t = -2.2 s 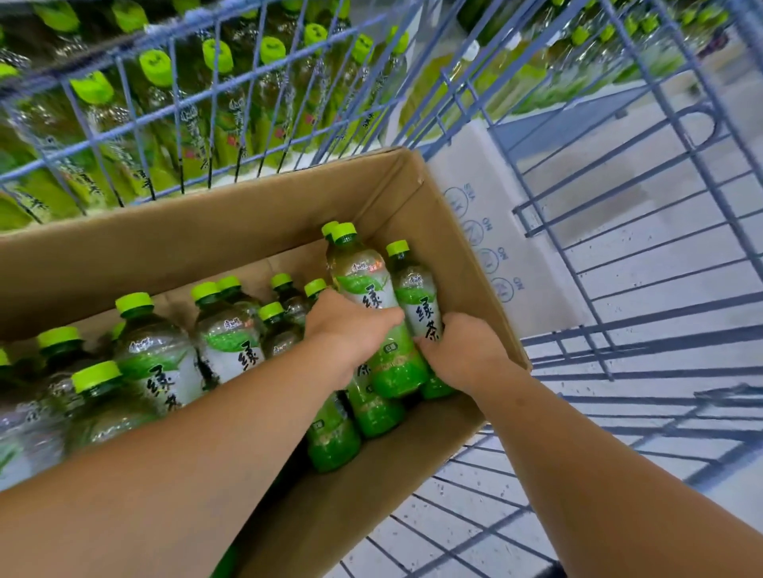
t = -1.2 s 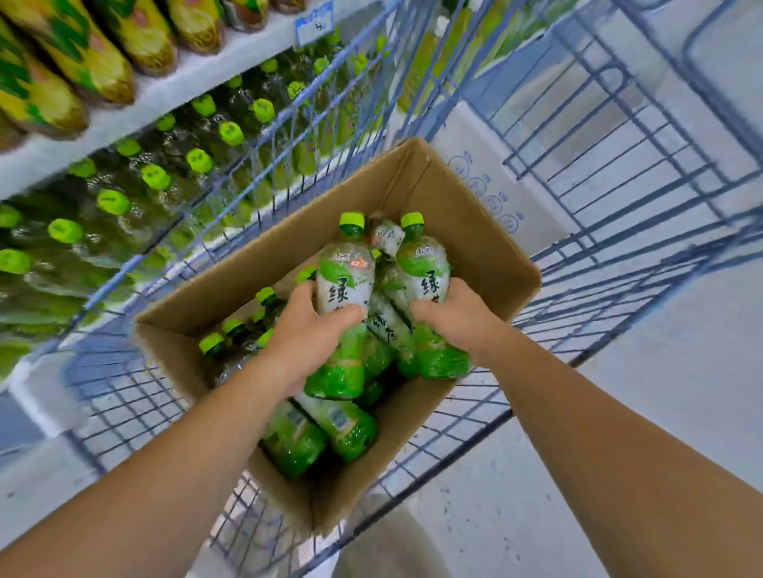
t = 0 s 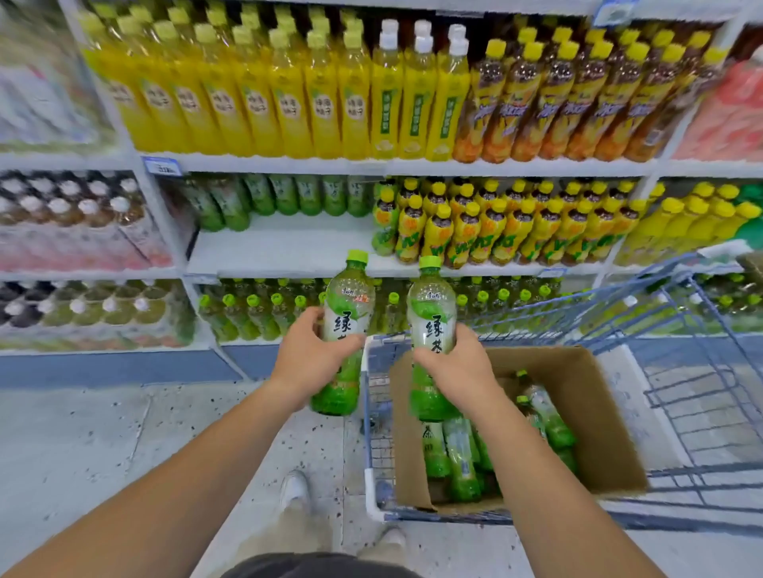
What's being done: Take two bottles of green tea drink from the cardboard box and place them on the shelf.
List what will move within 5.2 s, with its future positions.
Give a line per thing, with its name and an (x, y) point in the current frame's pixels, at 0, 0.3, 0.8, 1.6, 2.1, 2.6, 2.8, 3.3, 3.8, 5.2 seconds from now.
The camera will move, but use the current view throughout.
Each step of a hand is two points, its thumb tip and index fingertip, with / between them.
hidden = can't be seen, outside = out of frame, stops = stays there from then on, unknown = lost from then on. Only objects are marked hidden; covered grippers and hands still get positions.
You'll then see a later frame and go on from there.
green tea bottle: (346, 331) (247, 318) (109, 271) (200, 225) (229, 217) (243, 218) (248, 212) (252, 195) (253, 192) (252, 204)
green tea bottle: (432, 336) (346, 311) (202, 261) (251, 230) (271, 221) (277, 223) (281, 215) (282, 195) (282, 194) (279, 202)
left hand: (365, 333)/(344, 318) (265, 319)/(246, 303) (141, 281)/(135, 271) (218, 239)/(207, 228) (246, 231)/(233, 217) (258, 246)/(242, 224) (261, 244)/(248, 228) (264, 223)/(254, 222) (260, 227)/(249, 222) (250, 227)/(248, 229)
right hand: (415, 348)/(430, 336) (324, 326)/(343, 308) (191, 281)/(215, 263) (248, 248)/(257, 235) (264, 240)/(273, 226) (267, 254)/(275, 238) (270, 248)/(279, 234) (272, 226)/(284, 212) (275, 229)/(286, 213) (280, 227)/(287, 229)

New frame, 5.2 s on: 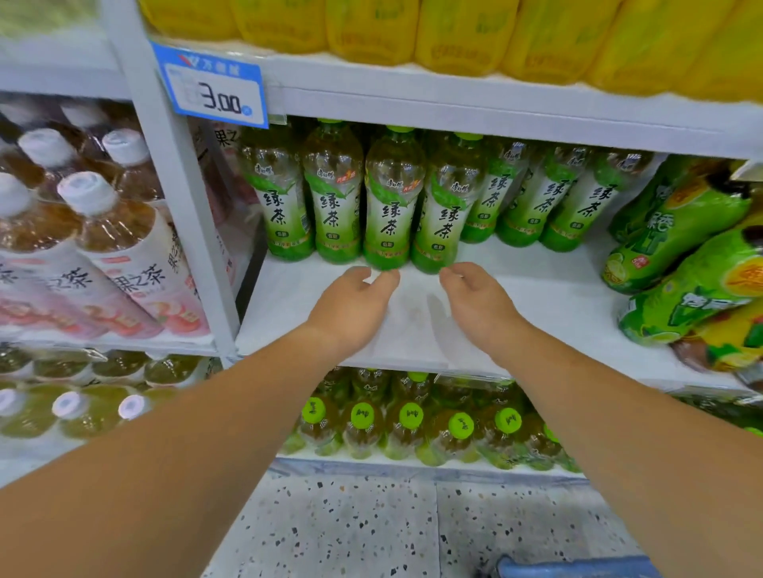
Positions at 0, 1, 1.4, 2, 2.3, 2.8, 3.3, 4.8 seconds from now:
left hand: (391, 266)/(370, 264) outside unknown
right hand: (443, 268)/(444, 269) outside unknown

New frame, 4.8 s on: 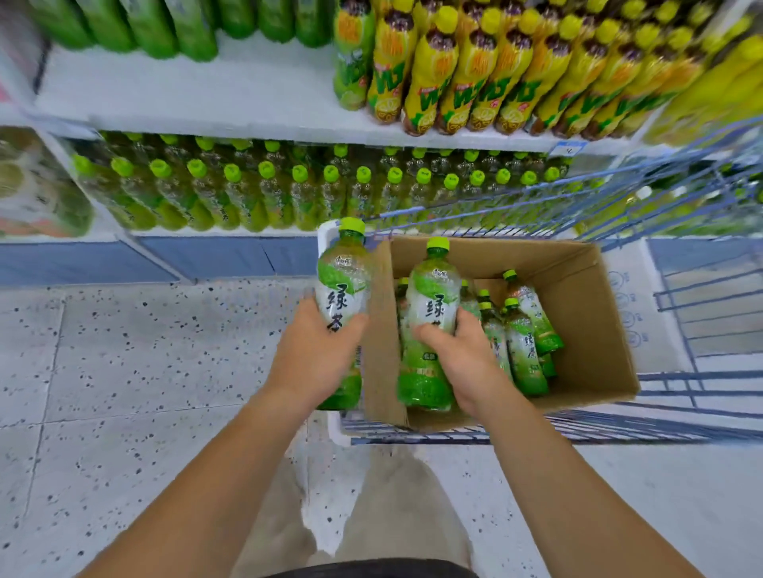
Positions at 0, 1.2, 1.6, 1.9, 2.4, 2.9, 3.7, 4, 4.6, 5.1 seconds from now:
green tea bottle: (342, 310) (146, 76) (180, 26) (197, 16) (206, 33) (218, 5) outside outside outside outside
green tea bottle: (430, 324) (209, 71) (246, 34) (255, 29) (263, 42) (273, 14) outside outside outside (261, 3)
left hand: (361, 311)/(343, 319) (169, 85)/(146, 79) (201, 47)/(179, 35) (222, 43)/(194, 16) (220, 89)/(203, 53) (233, 62)/(215, 43) (233, 63)/(215, 49) (232, 59)/(220, 56) (231, 57)/(221, 61) (228, 59)/(223, 53)
right hand: (411, 329)/(422, 313) (197, 81)/(226, 71) (228, 46)/(260, 29) (240, 52)/(266, 22) (253, 102)/(267, 69) (269, 80)/(277, 52) (268, 59)/(282, 30) (267, 57)/(285, 32) (270, 56)/(281, 29) (259, 55)/(270, 41)

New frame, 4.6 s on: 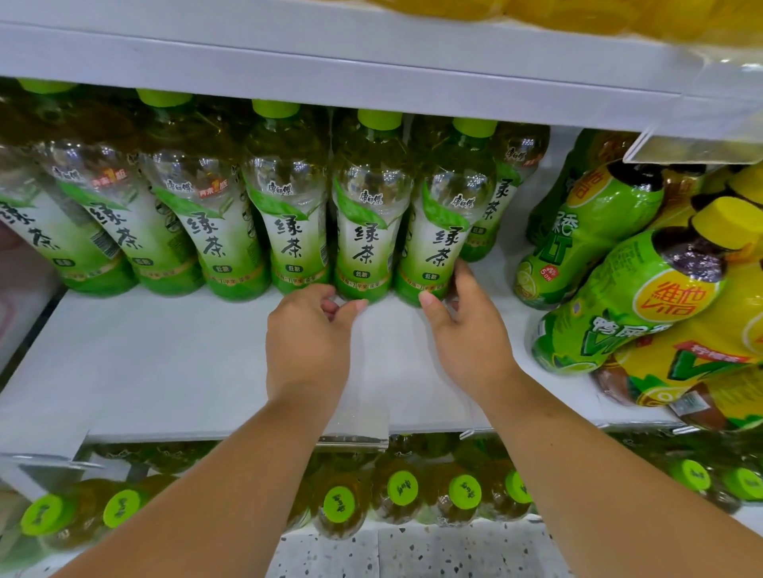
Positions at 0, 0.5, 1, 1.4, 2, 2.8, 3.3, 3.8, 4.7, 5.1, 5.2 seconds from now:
green tea bottle: (445, 217) (438, 234) stops
left hand: (358, 297)/(340, 303) (360, 308)/(346, 292) (283, 414)/(289, 373) outside unknown
right hand: (422, 293)/(439, 251) (410, 298)/(425, 271) (410, 405)/(423, 372) outside unknown

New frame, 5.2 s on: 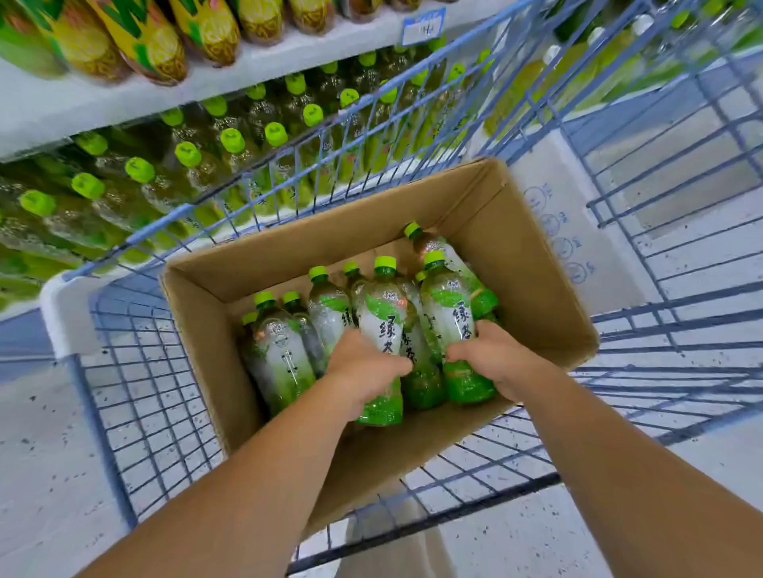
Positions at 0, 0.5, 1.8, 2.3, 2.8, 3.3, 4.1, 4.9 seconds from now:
green tea bottle: (381, 334) (256, 371) outside outside outside outside outside outside
green tea bottle: (453, 327) (408, 354) outside outside outside outside outside outside
left hand: (403, 363)/(371, 353) (291, 412)/(282, 386) outside outside outside outside outside outside
right hand: (443, 358)/(447, 339) (376, 414)/(398, 373) outside outside outside outside outside outside

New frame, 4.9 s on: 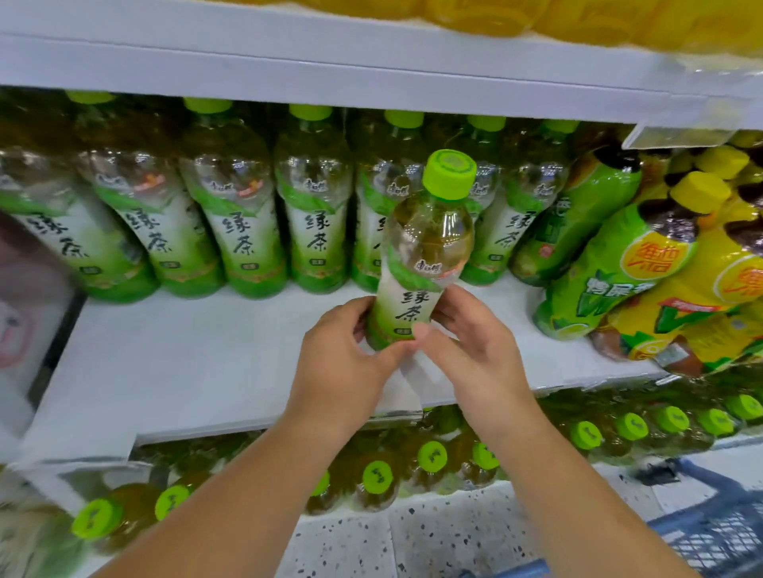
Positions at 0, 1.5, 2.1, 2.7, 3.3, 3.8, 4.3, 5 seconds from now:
green tea bottle: (420, 256) (18, 246) (9, 252) (3, 264) (3, 264) hidden hidden hidden
left hand: (412, 342)/(389, 304) (101, 346)/(18, 308) (81, 357)/(40, 322) (3, 466)/(61, 451) unknown
right hand: (413, 328)/(417, 288) (76, 327)/(87, 282) (66, 329)/(97, 294) (187, 426)/(235, 393) unknown

